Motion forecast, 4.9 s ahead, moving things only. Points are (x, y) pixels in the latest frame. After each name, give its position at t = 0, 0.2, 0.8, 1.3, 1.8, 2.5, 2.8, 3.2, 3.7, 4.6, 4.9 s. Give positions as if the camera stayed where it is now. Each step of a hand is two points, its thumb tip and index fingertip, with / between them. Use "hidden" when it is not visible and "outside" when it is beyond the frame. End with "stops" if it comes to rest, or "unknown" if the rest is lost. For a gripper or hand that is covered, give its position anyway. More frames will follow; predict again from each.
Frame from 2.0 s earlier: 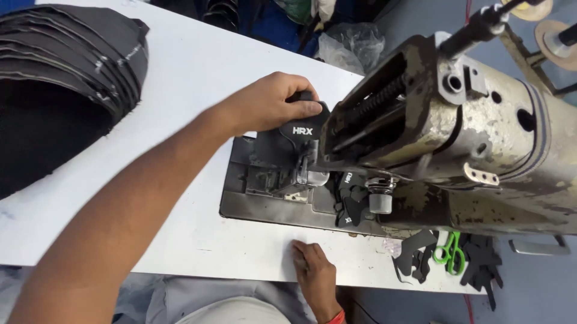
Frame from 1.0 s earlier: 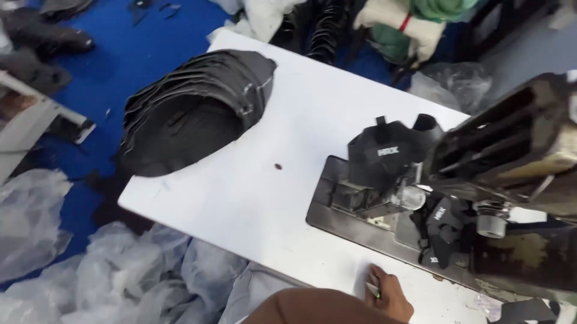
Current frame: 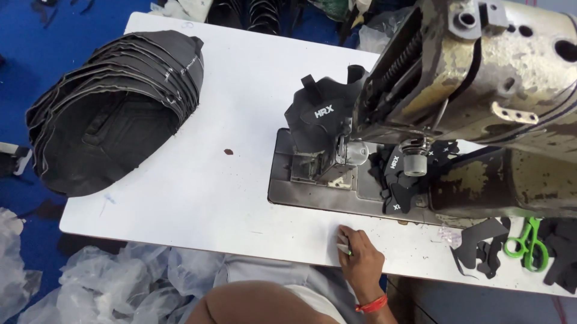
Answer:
black shoe upper: (108, 140) (108, 140) (108, 140) (108, 140) (108, 140) (108, 140) (108, 140) (108, 140) (108, 140) (108, 140) (109, 169)
green-handled thread snips: (345, 248) (363, 239) (357, 257) (352, 274) (384, 251) (381, 185) (381, 167) (343, 209) (383, 225) (433, 245) (409, 243)
black HRX logo patch: (398, 201) (398, 201) (393, 210) (318, 264) (364, 234) hidden hidden hidden hidden hidden hidden
black HRX logo patch: hidden hidden hidden hidden hidden hidden hidden hidden hidden (402, 238) (382, 237)
right hand: (341, 248)/(343, 228) (350, 232)/(352, 224) (403, 209)/(408, 185) (329, 272)/(335, 267) (373, 244)/(377, 218) (359, 172)/(356, 166) (367, 176)/(363, 166) (331, 190)/(346, 171) (357, 153)/(354, 162) (412, 242)/(410, 234) (391, 239)/(388, 232)

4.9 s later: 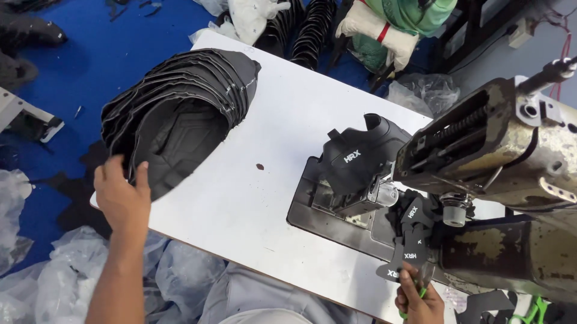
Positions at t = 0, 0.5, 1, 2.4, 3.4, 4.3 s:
black shoe upper: (176, 148) (216, 218) (315, 244) (381, 262) (365, 266) (363, 267)
green-handled thread snips: (422, 283) (429, 292) (440, 307) (414, 306) (419, 264) (417, 261)
black HRX logo patch: (395, 272) (408, 270) (423, 244) (361, 284) (358, 270) (358, 270)
left hand: (142, 169)/(115, 162) (176, 200)/(150, 173) (309, 271)/(306, 252) (368, 268)/(369, 256) (373, 258)/(363, 249) (369, 262)/(360, 248)
right hand: (405, 275)/(401, 268) (411, 280)/(408, 275) (415, 295)/(410, 295) (379, 294)/(387, 290) (385, 280)/(393, 244) (377, 277)/(398, 241)

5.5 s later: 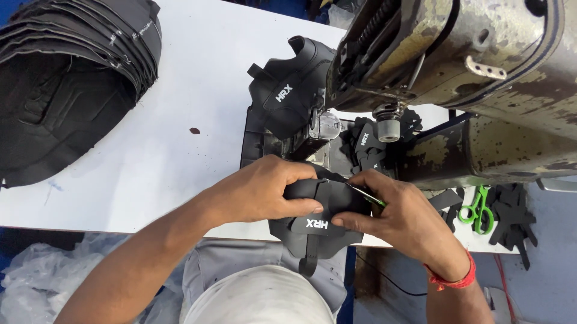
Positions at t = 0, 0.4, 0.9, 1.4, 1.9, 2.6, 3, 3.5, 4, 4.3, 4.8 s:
black shoe upper: (316, 216) (312, 214) (305, 209) (302, 196) (302, 151) (308, 140) (313, 133) (311, 127) (306, 143) (301, 135) (302, 131)
green-handled thread snips: (368, 196) (366, 195) (364, 192) (355, 186) (352, 150) hidden hidden hidden hidden hidden (355, 154)
black HRX logo patch: (318, 218) (315, 217) (309, 212) (305, 199) (304, 157) (309, 146) (311, 140) (309, 132) (305, 143) (303, 138) (303, 118)
left hand: (317, 211)/(307, 198) (313, 204)/(311, 193) (309, 197)/(308, 190) (304, 188)/(300, 186) (304, 158)/(300, 163) (306, 148)/(305, 150) (306, 143)/(306, 143) (299, 130)/(302, 134) (296, 164)/(286, 126) (305, 160)/(289, 126) (303, 135)/(301, 89)
right hand: (336, 223)/(351, 184) (332, 222)/(347, 182) (331, 218)/(345, 181) (324, 206)/(340, 174) (323, 174)/(334, 135) (324, 163)/(327, 140) (324, 157)/(327, 136) (320, 147)/(328, 141) (321, 159)/(333, 149) (324, 155)/(326, 139) (327, 148)/(332, 149)

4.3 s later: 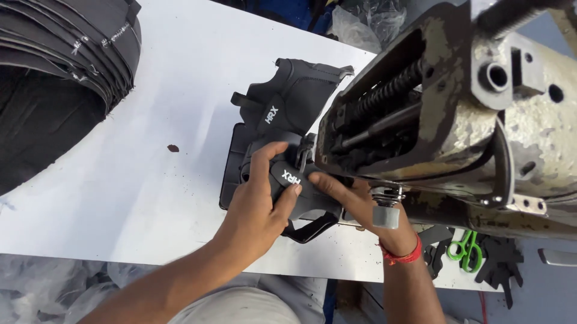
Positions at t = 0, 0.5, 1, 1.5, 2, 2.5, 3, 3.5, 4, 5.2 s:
black shoe upper: (288, 97) (288, 97) (288, 97) (288, 97) (288, 97) (288, 97) (234, 117) (220, 103) outside hidden
black shoe upper: (290, 187) (291, 183) (292, 174) (299, 171) (306, 166) (283, 200) (234, 222) (234, 222) (234, 222) (291, 189)
green-handled thread snips: hidden (350, 180) (353, 185) (356, 189) (352, 195) (350, 216) (349, 238) (338, 233) (327, 228) hidden
black HRX logo patch: (293, 177) (295, 152) (292, 142) (291, 144) (297, 140) (287, 183) (288, 191) (288, 191) (288, 191) (290, 183)
left hand: (295, 190)/(280, 147) (295, 163)/(296, 109) (300, 159)/(299, 121) (296, 153)/(281, 127) (286, 151)/(275, 120) (259, 183)/(262, 185) (227, 157)/(205, 134) (197, 181)/(191, 171) (193, 120)/(151, 47) (286, 190)/(292, 164)
right hand: (317, 182)/(320, 163) (321, 171)/(325, 171) (340, 177)/(333, 161) (332, 177)/(335, 165) (334, 180)/(335, 167) (364, 179)/(368, 179) (340, 240)/(359, 222) (249, 168)/(276, 166) (293, 224)/(323, 204) (337, 194)/(328, 185)

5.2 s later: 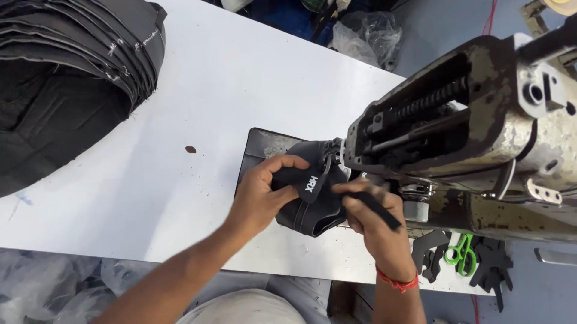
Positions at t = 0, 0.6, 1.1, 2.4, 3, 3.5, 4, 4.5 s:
black shoe upper: (311, 189) (311, 192) (308, 191) (314, 190) (317, 189) stops
green-handled thread snips: hidden (356, 188) (352, 186) (356, 190) (374, 194) (373, 193) (376, 193) (379, 193)
black webbing strip: (374, 208) (325, 183) (327, 184) (333, 180) (333, 185) (333, 184) (342, 190) (333, 186)
left hand: (303, 191)/(308, 168) (310, 179)/(307, 170) (309, 178)/(305, 174) (311, 185)/(305, 171) (308, 187)/(301, 171) (310, 187)/(302, 171) stops
right hand: (351, 195)/(342, 188) (333, 191)/(330, 198) (327, 194)/(337, 204) (329, 186)/(340, 202) (341, 188)/(342, 185) (344, 188)/(342, 184) (377, 185)/(365, 181) (348, 190)/(344, 183)

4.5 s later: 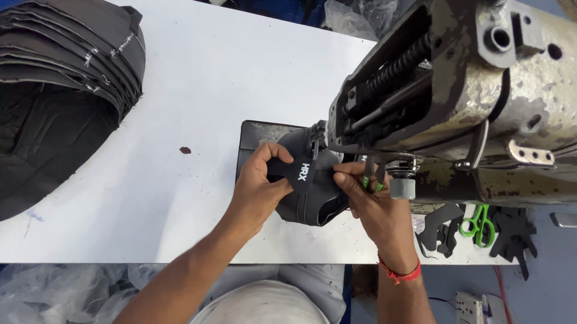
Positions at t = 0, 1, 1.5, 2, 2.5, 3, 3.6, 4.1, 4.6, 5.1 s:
black shoe upper: (308, 178) (310, 178) (302, 178) (304, 173) (302, 172) (300, 153) (302, 152) (300, 131) (307, 124) (289, 154)
green-handled thread snips: (373, 176) (373, 176) (363, 176) (364, 174) (363, 179) (366, 172) (329, 232) (335, 197) (318, 203) (371, 212)
black HRX logo patch: (304, 172) (305, 171) (303, 171) (306, 169) (309, 168) (308, 149) (310, 150) (308, 123) (320, 116) (295, 150)
black webbing strip: (325, 174) (326, 172) (322, 169) (325, 166) hidden hidden hidden hidden hidden (300, 125)
left hand: (304, 177)/(290, 162) (307, 174)/(291, 161) (295, 175)/(285, 150) (301, 172)/(304, 165) (303, 169)/(304, 159) (304, 150)/(302, 135) (309, 165)/(297, 125) (307, 147)/(295, 102) (311, 140)/(303, 88) (287, 192)/(290, 214)
right hand: (339, 176)/(336, 169) (335, 176)/(338, 165) (325, 175)/(333, 153) (328, 172)/(335, 154) (332, 173)/(335, 167) (339, 167)/(335, 159) (306, 212)/(319, 182) (322, 185)/(327, 153) (315, 189)/(324, 152) (349, 184)/(355, 159)

